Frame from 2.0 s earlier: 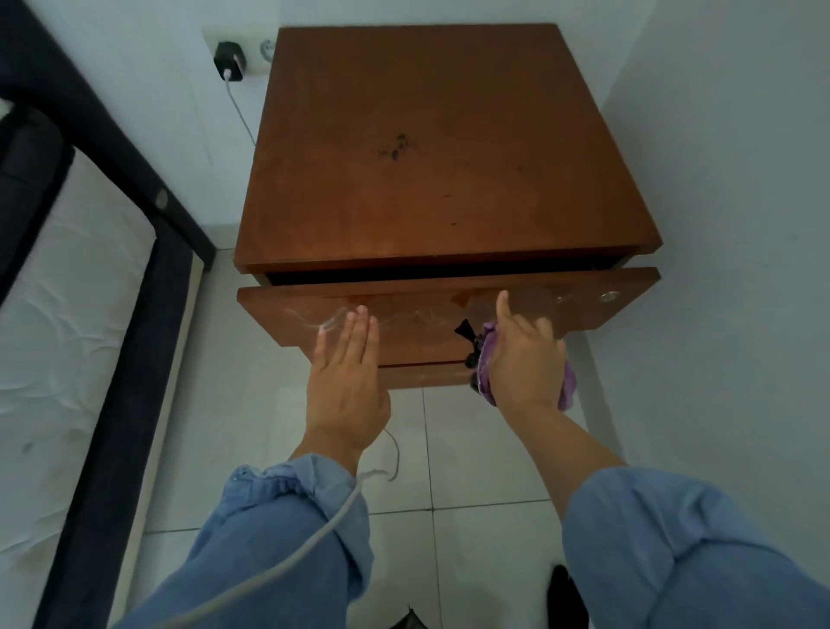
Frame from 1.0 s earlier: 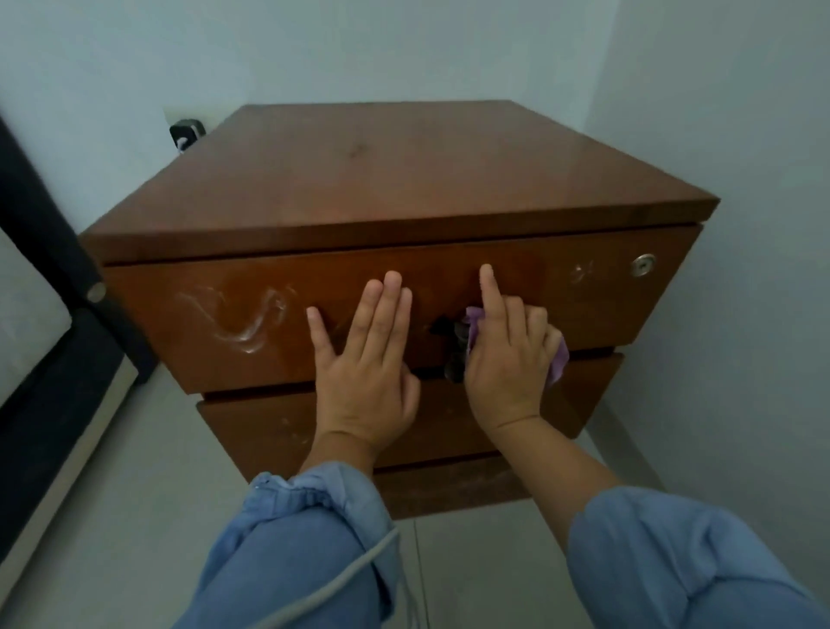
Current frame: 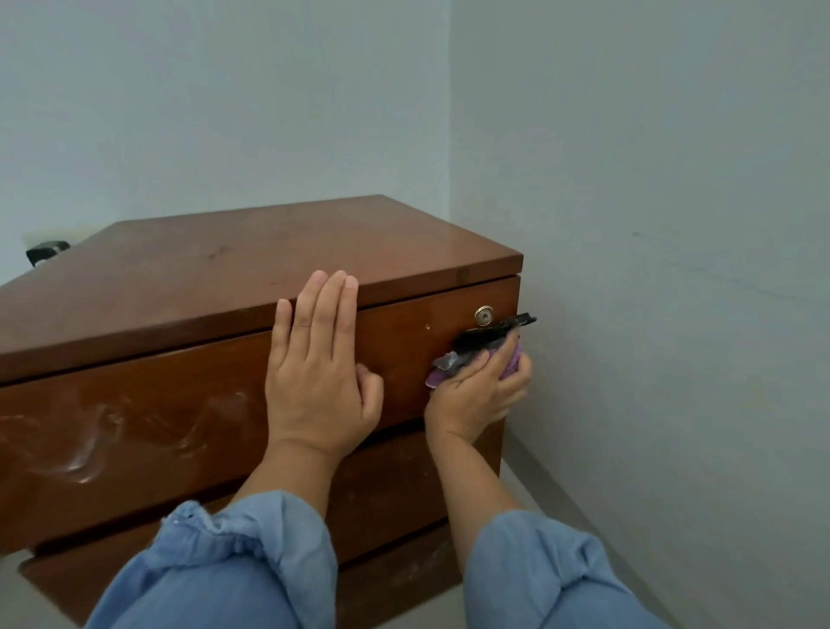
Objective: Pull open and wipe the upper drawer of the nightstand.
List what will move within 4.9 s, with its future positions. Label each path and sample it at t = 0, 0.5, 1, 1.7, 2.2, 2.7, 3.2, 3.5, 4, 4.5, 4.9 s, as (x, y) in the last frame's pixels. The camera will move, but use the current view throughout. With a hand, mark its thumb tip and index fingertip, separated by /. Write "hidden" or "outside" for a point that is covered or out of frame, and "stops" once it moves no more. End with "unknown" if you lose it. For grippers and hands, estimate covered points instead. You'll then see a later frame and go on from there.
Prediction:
purple and black cloth: (473, 354) (442, 366) (441, 412) (387, 341) (364, 444) (318, 385) (294, 425) (236, 398) (224, 487) (113, 401) (163, 437)
left hand: (359, 366)/(345, 278) (355, 370)/(345, 284) (348, 370)/(347, 287) (203, 395)/(193, 300) (214, 405)/(198, 306) (108, 420)/(79, 320) (99, 427)/(83, 327) outside outside outside outside
right hand: (486, 353)/(512, 331) (466, 351)/(496, 312) (456, 398)/(495, 369) (389, 353)/(397, 306) (370, 449)/(348, 412) (293, 390)/(247, 354) (305, 434)/(262, 392) (207, 401)/(166, 361) (208, 518)/(137, 503) (67, 397)/(25, 369) (107, 483)/(31, 468)

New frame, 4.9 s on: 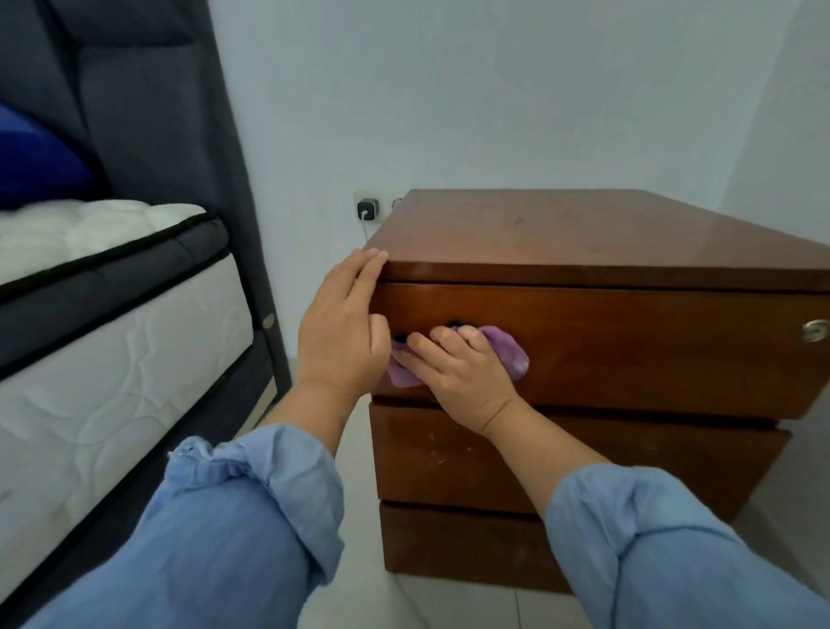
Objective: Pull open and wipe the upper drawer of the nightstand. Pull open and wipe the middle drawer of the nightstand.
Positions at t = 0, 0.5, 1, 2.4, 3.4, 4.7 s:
purple and black cloth: (473, 350) (459, 305) (450, 357) (653, 476) (781, 436) (667, 441)
plain wooden drawer: (558, 467) (558, 467) (558, 467) (563, 469) (548, 490) (573, 498)
left hand: (367, 310)/(377, 253) (343, 278)/(378, 253) (351, 304)/(375, 255) (542, 449)/(514, 397) (642, 503)/(613, 413) (538, 504)/(518, 412)
right hand: (429, 370)/(401, 342) (429, 311)/(405, 276) (387, 380)/(366, 357) (635, 475)/(624, 402) (795, 422)/(781, 406) (664, 500)/(669, 427)

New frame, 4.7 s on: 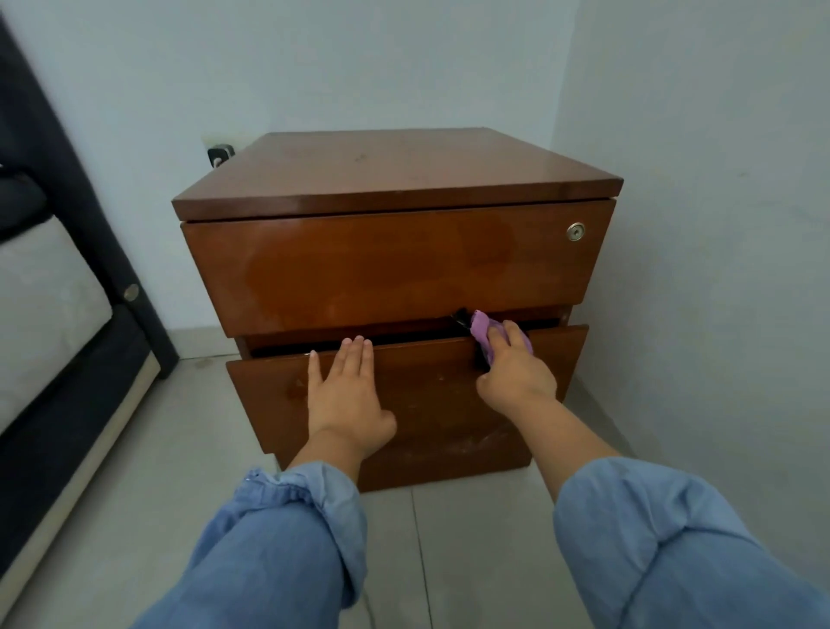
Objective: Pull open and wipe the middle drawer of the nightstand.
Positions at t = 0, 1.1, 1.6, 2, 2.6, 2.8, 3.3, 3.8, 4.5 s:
purple and black cloth: (489, 335) (361, 348) (302, 356) (283, 357) (233, 374) (254, 400) (443, 393) (441, 393) (529, 331)
plain wooden drawer: (418, 396) (418, 396) (418, 396) (418, 396) (418, 396) (418, 396) (408, 391) (405, 374) (405, 368)
left hand: (388, 400)/(368, 330) (278, 410)/(256, 344) (256, 414)/(229, 353) (238, 412)/(244, 367) (222, 413)/(240, 401) (234, 420)/(252, 409) (363, 431)/(347, 370) (379, 413)/(360, 354) (395, 402)/(402, 330)
right hand: (487, 379)/(491, 324) (365, 393)/(367, 333) (307, 398)/(302, 339) (289, 399)/(282, 340) (259, 398)/(223, 354) (273, 419)/(246, 383) (449, 403)/(465, 348) (438, 393)/(457, 337) (551, 313)/(568, 330)

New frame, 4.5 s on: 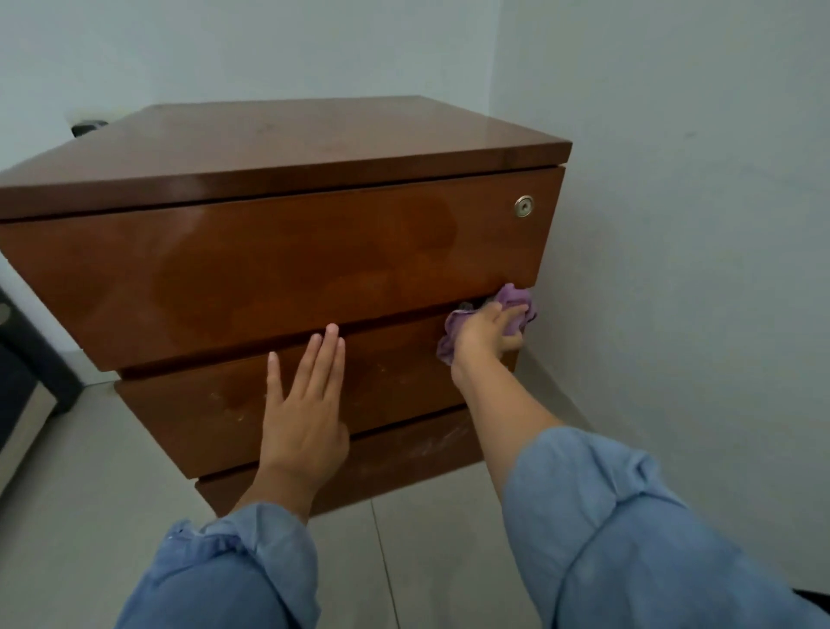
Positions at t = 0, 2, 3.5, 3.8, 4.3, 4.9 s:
purple and black cloth: (482, 322) (428, 423) (360, 421) (306, 370) (307, 440) (295, 407)
left hand: (339, 419)/(338, 336) (325, 426)/(313, 346) (259, 447)/(243, 355) (201, 451)/(194, 363) (207, 448)/(194, 366) (186, 445)/(180, 364)
right hand: (505, 301)/(524, 317) (428, 406)/(446, 431) (360, 415)/(409, 410) (313, 357)/(348, 345) (301, 433)/(341, 423) (310, 430)/(301, 376)

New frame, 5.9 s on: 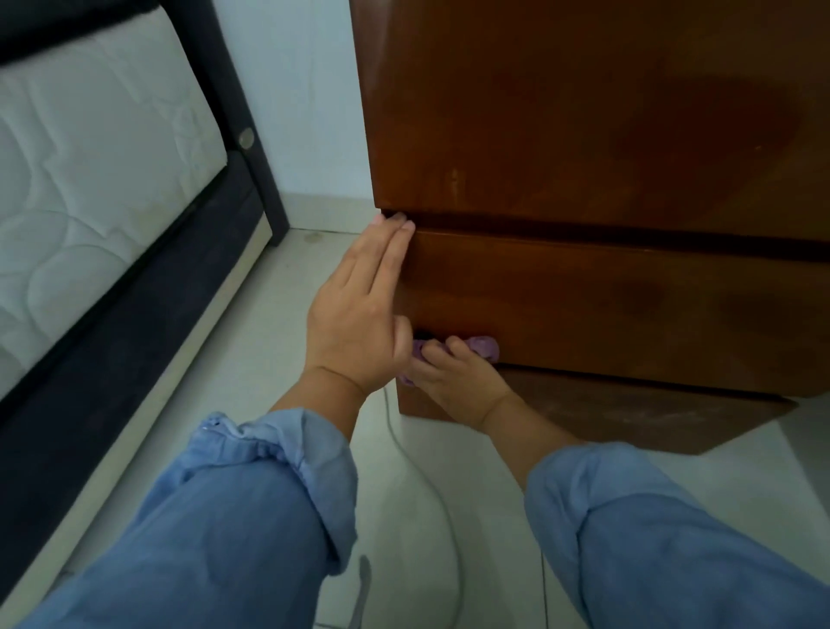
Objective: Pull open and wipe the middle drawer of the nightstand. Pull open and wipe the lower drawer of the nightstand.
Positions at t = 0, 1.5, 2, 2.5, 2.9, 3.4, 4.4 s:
purple and black cloth: (454, 350) (629, 432) (628, 430) (642, 430) (788, 420) (634, 410) (489, 395)
plain wooden drawer: (584, 409) (570, 409) (567, 415) (571, 421) stops
left hand: (392, 310)/(400, 225) (549, 440)/(531, 359) (556, 429)/(534, 361) (556, 436)/(536, 357) (618, 464)/(609, 381) (612, 473)/(608, 385) (449, 422)/(438, 354)
right hand: (436, 380)/(405, 356) (607, 432)/(643, 377) (604, 434)/(638, 382) (651, 439)/(656, 381) (799, 433)/(796, 400) (647, 425)/(648, 380) (505, 417)/(500, 368)

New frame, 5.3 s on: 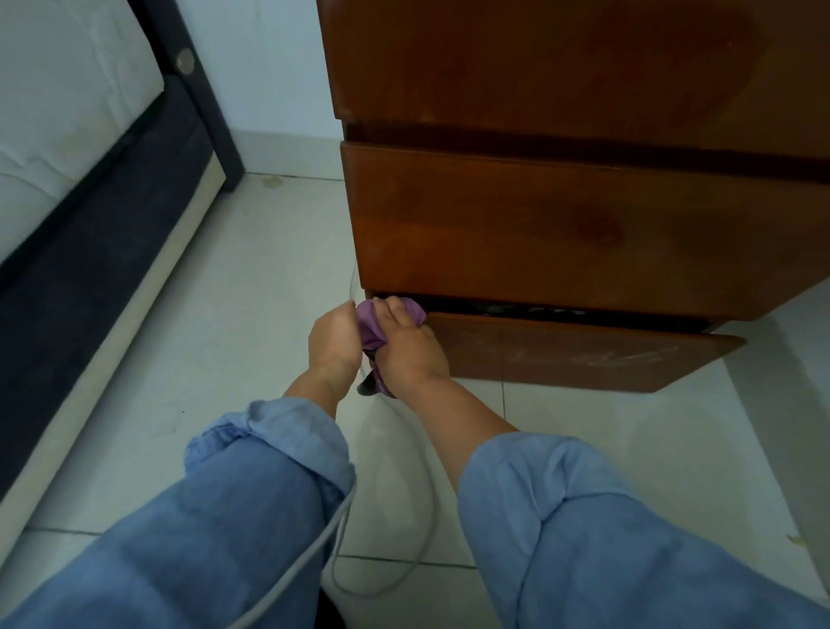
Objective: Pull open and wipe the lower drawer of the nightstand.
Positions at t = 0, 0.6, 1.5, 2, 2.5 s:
purple and black cloth: (383, 329) (507, 388) (587, 383) (575, 391) (565, 397)
plain wooden drawer: (538, 353) (538, 353) (529, 342) (522, 337) (522, 337)
left hand: (359, 308)/(371, 319) (442, 406)/(453, 348) (541, 374)/(570, 322) (492, 384)/(513, 316) (499, 392)/(510, 318)
right hand: (386, 346)/(379, 296) (521, 392)/(525, 349) (598, 373)/(597, 350) unknown

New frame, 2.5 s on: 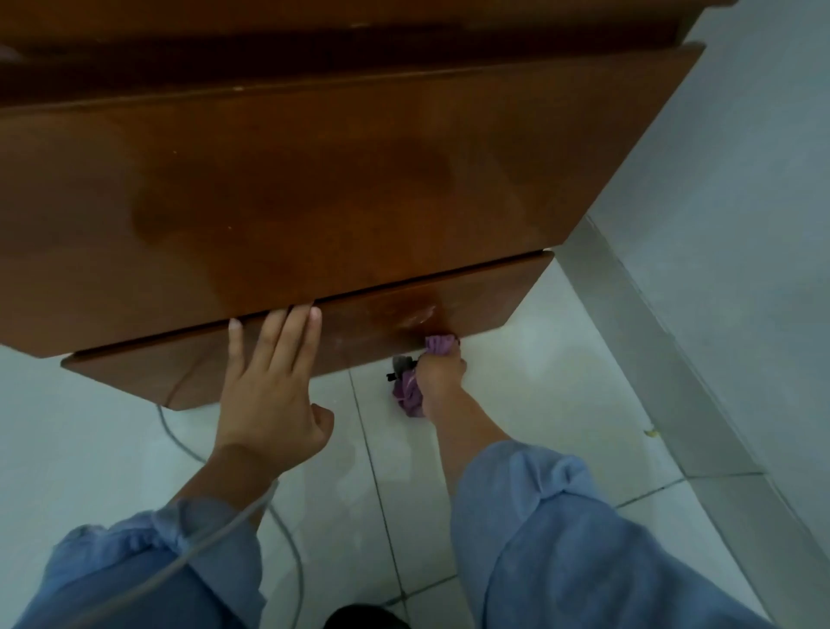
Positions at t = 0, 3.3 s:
purple and black cloth: (420, 374) (299, 396)
left hand: (318, 413)/(307, 317) (176, 446)/(156, 342)
right hand: (427, 361)/(439, 338) (295, 384)/(303, 373)

